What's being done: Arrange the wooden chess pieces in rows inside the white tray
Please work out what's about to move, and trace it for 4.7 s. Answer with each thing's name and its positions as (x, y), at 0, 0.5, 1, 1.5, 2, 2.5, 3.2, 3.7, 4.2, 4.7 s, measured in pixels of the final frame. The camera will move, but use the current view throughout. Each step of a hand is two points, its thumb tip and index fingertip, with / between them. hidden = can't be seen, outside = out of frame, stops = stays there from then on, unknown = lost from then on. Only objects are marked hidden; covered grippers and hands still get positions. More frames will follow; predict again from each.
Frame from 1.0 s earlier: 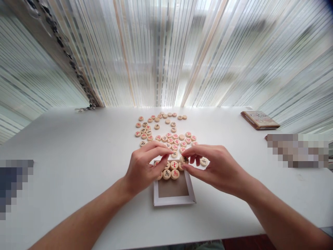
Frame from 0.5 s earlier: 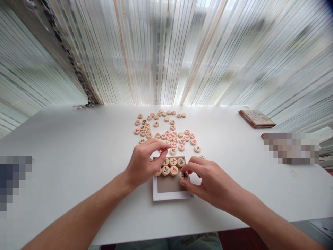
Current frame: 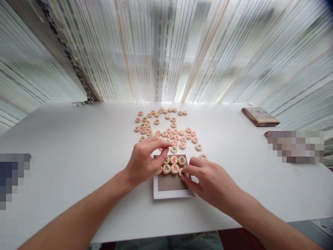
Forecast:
left hand: (167, 148)/(174, 148) (166, 148)/(173, 148) (153, 133)/(158, 132) (147, 130)/(151, 130) (146, 131)/(148, 130) (141, 128)/(144, 126) (140, 128)/(144, 127) (139, 128)/(143, 128) stops
right hand: (185, 175)/(184, 178) (186, 172)/(184, 175) (187, 130)/(191, 138) (190, 116)/(194, 123) (196, 128)/(199, 129) (191, 141)/(195, 140) (177, 137)/(174, 141) (175, 139)/(174, 143) stops

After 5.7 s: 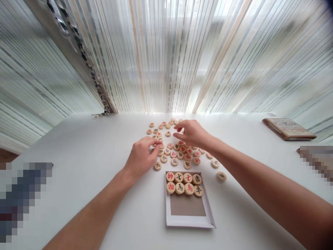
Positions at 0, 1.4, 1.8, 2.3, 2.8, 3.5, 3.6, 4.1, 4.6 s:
wooden chess piece with black 車 character: (168, 134) (192, 167) (193, 169) (193, 169) (193, 165) (196, 175) (197, 174) stops
left hand: (159, 145)/(163, 145) (194, 166)/(198, 169) (196, 170)/(198, 168) (196, 168)/(202, 168) (197, 169)/(194, 161) (201, 182)/(203, 174) (200, 181)/(201, 172) (197, 177)/(200, 165) (205, 184)/(207, 169)
right hand: (174, 135)/(174, 132) (194, 172)/(191, 162) (195, 172)/(192, 164) (196, 168)/(191, 159) (195, 175)/(190, 157) (195, 176)/(196, 175) (196, 174)/(196, 174) (197, 186)/(194, 165) (197, 176)/(198, 174)

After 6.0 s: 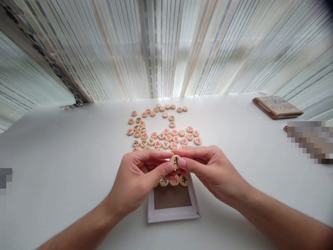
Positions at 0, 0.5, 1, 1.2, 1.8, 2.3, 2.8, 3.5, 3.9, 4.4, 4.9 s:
wooden chess piece with black 車 character: (175, 162) (177, 163) (176, 159) (176, 158) (175, 157) (173, 156) (173, 157) (174, 158) (174, 159) (180, 166) (178, 165)
left hand: (184, 172)/(178, 157) (184, 173)/(177, 157) (172, 164)/(175, 157) (173, 164)/(176, 156) (178, 165)/(176, 148) (177, 161)/(180, 145) (177, 160)/(176, 147) (176, 167)/(177, 147) (178, 169)/(177, 151) (178, 171)/(186, 157) (179, 171)/(186, 158)
right hand: (176, 165)/(169, 150) (175, 180)/(170, 155) (175, 169)/(177, 156) (175, 168)/(176, 154) (175, 168)/(172, 145) (176, 162)/(173, 144) (175, 165)/(172, 155) (178, 159)/(177, 171) (174, 165)/(176, 169) (172, 182)/(179, 170) (175, 174)/(181, 171)

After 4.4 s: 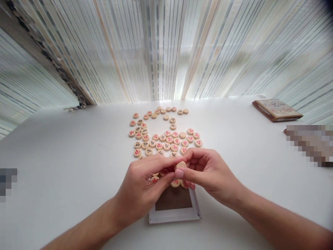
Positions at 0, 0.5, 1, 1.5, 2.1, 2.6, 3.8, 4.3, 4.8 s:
wooden chess piece with black 車 character: (181, 167) (179, 166) (180, 167) (178, 165) (178, 162) (176, 160) (175, 169) (176, 170) (190, 157)
left hand: (178, 172)/(187, 159) (180, 173)/(187, 160) (177, 171)/(186, 159) (177, 171)/(185, 158) (174, 167)/(183, 156) (175, 161)/(181, 154) (174, 160)/(184, 156) (177, 162)/(182, 156) (156, 146)/(162, 146)
right hand: (173, 183)/(180, 171) (176, 175)/(182, 173) (177, 189)/(184, 172) (181, 165)/(182, 176) (174, 176)/(174, 164) (176, 172)/(176, 154) (176, 175)/(169, 163) (179, 175)/(171, 167) (189, 166)/(188, 157)

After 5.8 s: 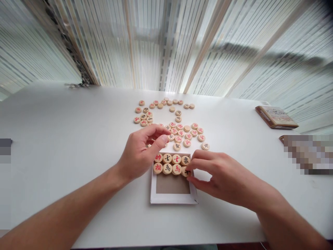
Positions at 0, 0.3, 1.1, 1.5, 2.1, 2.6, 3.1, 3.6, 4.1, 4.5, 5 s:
left hand: (166, 136)/(170, 137) (167, 137)/(171, 137) (146, 118)/(150, 120) (146, 119)/(149, 121) (146, 120)/(147, 122) (146, 121)/(148, 122) (148, 122)/(149, 123) (147, 122)/(149, 123) (142, 118)/(144, 117) (138, 114)/(139, 112) (138, 114)/(141, 113)
right hand: (190, 174)/(187, 176) (190, 173)/(186, 175) (206, 129)/(207, 137) (211, 124)/(208, 132) (211, 123)/(207, 130) (207, 125)/(205, 130) (201, 129)/(198, 130) (186, 132)/(181, 133) (188, 132)/(183, 133) (187, 133)/(184, 134) (183, 133)/(181, 135)

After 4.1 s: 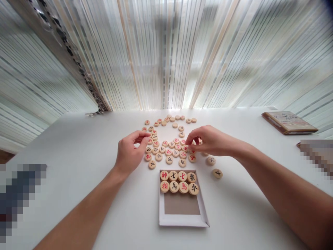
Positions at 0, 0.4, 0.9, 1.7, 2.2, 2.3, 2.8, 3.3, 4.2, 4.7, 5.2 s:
wooden chess piece with red 車 character: (155, 133) (155, 133) (155, 133) (161, 136) (165, 138) (166, 139) (181, 161) (184, 165) (185, 166) (184, 168) (184, 164)
left hand: (149, 138)/(151, 136) (145, 134)/(146, 132) (145, 135)/(148, 134) (146, 138)/(150, 137) (148, 140)/(153, 138) (154, 142)/(158, 142) (181, 160)/(184, 160) (187, 165)/(188, 165) (191, 172)/(191, 159) (189, 174)/(190, 162) (189, 167)/(190, 158)
right hand: (193, 147)/(188, 148) (192, 148)/(190, 149) (188, 149)/(186, 150) (154, 133)/(158, 136) (156, 136)/(162, 135) (161, 139)/(168, 140) (180, 166)/(182, 159) (185, 171)/(184, 161) (186, 169)/(185, 163) (183, 176)/(186, 166) (187, 166)/(182, 156)

